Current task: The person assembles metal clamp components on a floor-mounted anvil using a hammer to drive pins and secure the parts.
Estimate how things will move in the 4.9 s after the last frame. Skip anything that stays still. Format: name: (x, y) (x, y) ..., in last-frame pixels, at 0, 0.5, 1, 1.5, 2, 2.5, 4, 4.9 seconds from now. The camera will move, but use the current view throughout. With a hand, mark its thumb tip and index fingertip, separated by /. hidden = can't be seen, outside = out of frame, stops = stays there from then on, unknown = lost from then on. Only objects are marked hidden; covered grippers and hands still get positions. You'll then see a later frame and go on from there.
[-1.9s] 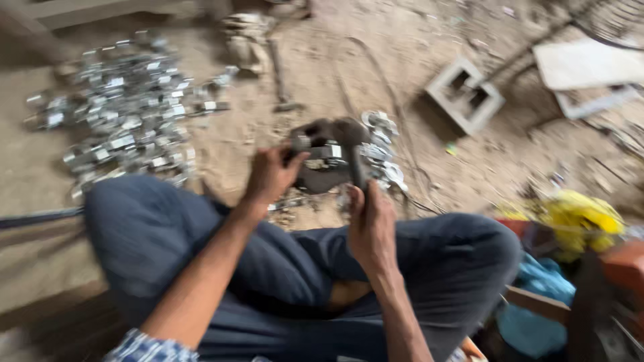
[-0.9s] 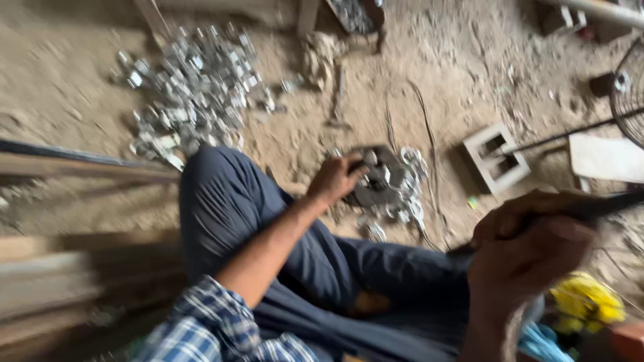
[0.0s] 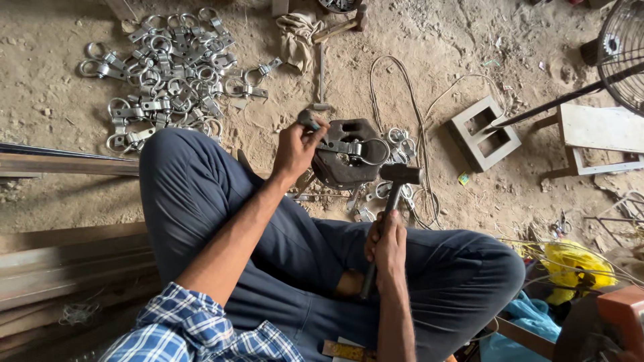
dark short-handled sledge hammer: (394, 196) (392, 193) (395, 191) (388, 178) (362, 154) (369, 176) (392, 188) (404, 133)
steel punch with blue paint: (311, 124) (299, 120) (313, 129) (328, 132) (332, 134) (331, 150) (315, 117) (330, 128)
left hand: (324, 130)/(323, 131) (312, 127)/(311, 123) (326, 137)/(321, 133) (334, 142)/(333, 131) (339, 144)/(336, 139) (337, 145)/(332, 137) (326, 125)/(322, 123) (331, 133)/(332, 125)
right hand: (394, 212)/(377, 222) (394, 209)/(377, 220) (395, 206)/(378, 217) (385, 200)/(372, 212) (362, 182)/(354, 189) (363, 198)/(355, 197) (391, 208)/(372, 217) (375, 157)/(386, 142)

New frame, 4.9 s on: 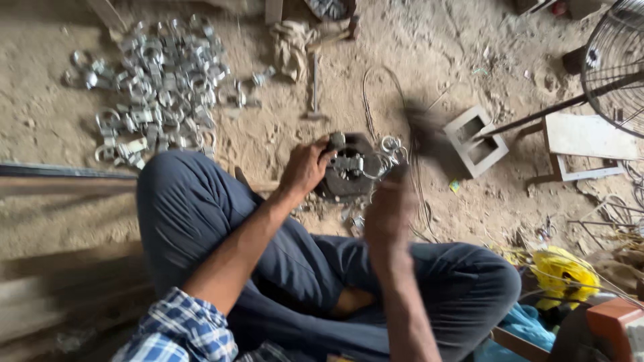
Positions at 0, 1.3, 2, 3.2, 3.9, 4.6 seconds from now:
dark short-handled sledge hammer: (411, 156) (386, 190) (385, 190) (394, 183) (578, 234) (389, 213)
steel punch with blue paint: (332, 145) (318, 155) (314, 145) (327, 153) (337, 149) (332, 146)
left hand: (333, 150)/(333, 142) (332, 159)/(329, 153) (328, 153)/(327, 148) (333, 156)/(330, 154) (338, 162)/(333, 161) (335, 152)/(334, 149)
right hand: (384, 180)/(392, 164) (383, 204)/(372, 222) (383, 204)/(370, 220) (392, 196)/(375, 197) (390, 210)/(398, 199) (389, 222)/(380, 233)

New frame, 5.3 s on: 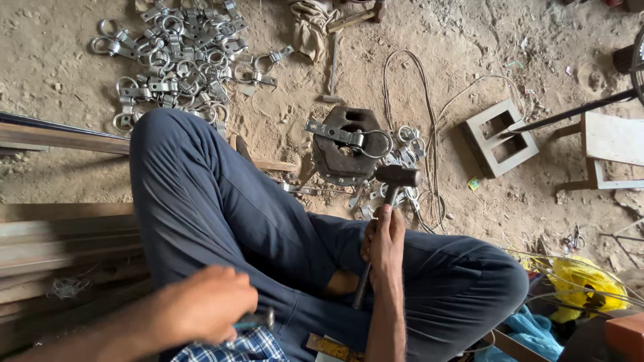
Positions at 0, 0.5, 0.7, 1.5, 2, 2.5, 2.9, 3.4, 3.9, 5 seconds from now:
dark short-handled sledge hammer: (390, 197) (401, 205) (418, 211) (408, 210) (387, 199) (383, 196) (392, 173) (369, 145) (367, 154) (398, 178)
steel punch with blue paint: (252, 322) (236, 318) stops
silver clamp strap with ring: (351, 138) (351, 138) (340, 137) (347, 136) (332, 143) (335, 141) (332, 138) (332, 141) (334, 142) (343, 162)
left hand: (234, 332)/(241, 315) (377, 176)/(372, 158) (401, 166)/(380, 132) (334, 137)/(321, 135) (321, 139)/(310, 144) (327, 139)/(313, 143) (322, 138)/(310, 146) (325, 143)/(312, 148) (324, 143)/(317, 147) (318, 183)/(314, 172)
right hand: (387, 207)/(375, 218) (407, 211)/(388, 220) (418, 216)/(397, 221) (412, 218)/(393, 226) (377, 212)/(369, 213) (372, 211)/(378, 204) (383, 190)/(389, 185) (362, 162)/(363, 167) (363, 165)/(372, 156) (395, 190)/(379, 197)

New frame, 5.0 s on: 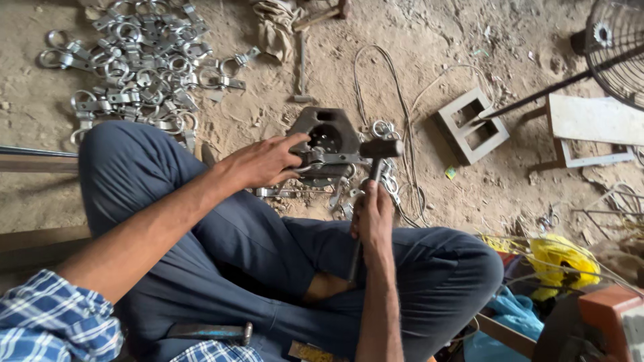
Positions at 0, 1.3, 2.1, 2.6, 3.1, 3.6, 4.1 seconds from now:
dark short-handled sledge hammer: (374, 171) (346, 171) (366, 171) (367, 174) (372, 170) (372, 169) (373, 165)
silver clamp strap with ring: (320, 159) (309, 155) (310, 141) (311, 122) (318, 113) (325, 116) (329, 123)
left hand: (296, 182)/(291, 172) (283, 156)/(297, 164) (308, 164)/(290, 123) (317, 132)/(304, 101) (318, 119)/(315, 96) (336, 126)/(329, 114) (342, 130)/(342, 114)
right hand: (372, 183)/(358, 192) (344, 183)/(340, 195) (364, 180)/(350, 192) (366, 181)/(352, 190) (369, 181)/(354, 189) (370, 178)/(355, 189) (372, 173)/(355, 183)

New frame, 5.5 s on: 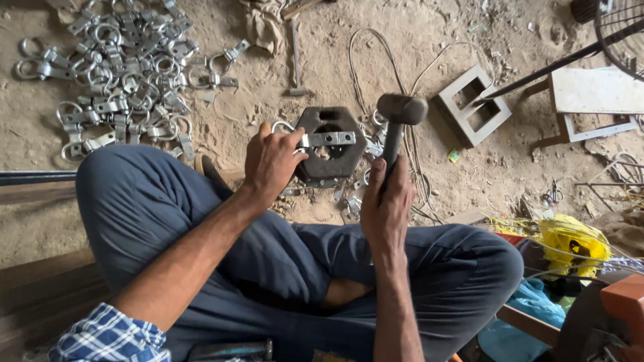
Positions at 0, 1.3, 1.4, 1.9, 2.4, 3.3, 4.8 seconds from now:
dark short-handled sledge hammer: (393, 141) (342, 157) (384, 137) (408, 113) (360, 140) (380, 172) (375, 126)
silver clamp strap with ring: (315, 140) (314, 137) (319, 141) (318, 142) (317, 144) (323, 149) (303, 148)
dark hexagonal iron anvil block: (328, 145) (328, 145) (328, 145) (328, 145) (328, 145) (330, 147) (306, 147)
left hand: (305, 160)/(298, 134) (308, 157)/(301, 127) (309, 158)/(303, 138) (301, 155)/(298, 127) (297, 165)/(300, 136) (318, 143)/(310, 155) (299, 169)/(278, 124)
right hand: (380, 167)/(379, 176) (330, 168)/(337, 166) (363, 154)/(362, 157) (405, 135)/(409, 134) (368, 159)/(374, 157) (361, 146)/(369, 164) (378, 149)/(378, 151)

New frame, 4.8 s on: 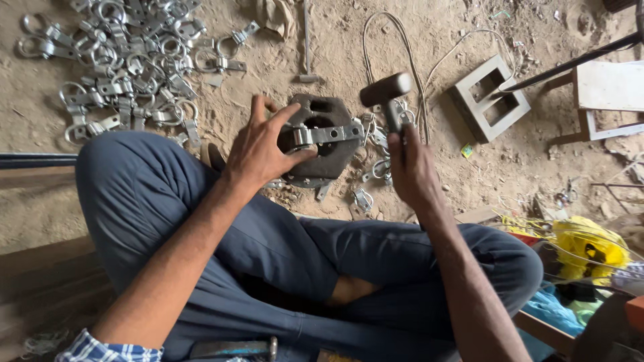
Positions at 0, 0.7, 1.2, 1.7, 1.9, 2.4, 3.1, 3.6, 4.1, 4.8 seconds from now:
dark short-handled sledge hammer: (392, 116) (451, 104) (489, 82) (399, 110) (409, 117) (373, 125) (493, 93) (375, 108) (377, 108) (379, 114)
silver clamp strap with ring: (316, 136) (307, 133) (306, 138) (304, 142) (307, 141) (299, 134) (289, 140) (295, 134) (296, 145) (303, 143)
left hand: (310, 157)/(291, 109) (295, 151)/(286, 123) (294, 152)/(284, 124) (291, 169)/(282, 128) (288, 160)/(286, 128) (277, 118)/(272, 131) (272, 127)/(267, 149) (280, 117)/(270, 144) (291, 124)/(280, 123) (280, 129)/(278, 149)
right hand: (394, 140)/(393, 143) (424, 133)/(425, 121) (472, 125)/(493, 98) (401, 141)/(414, 124) (405, 142)/(410, 136) (384, 144)/(389, 145) (458, 119)/(459, 110) (379, 131)/(374, 136) (380, 123)/(373, 128) (380, 134)/(386, 137)

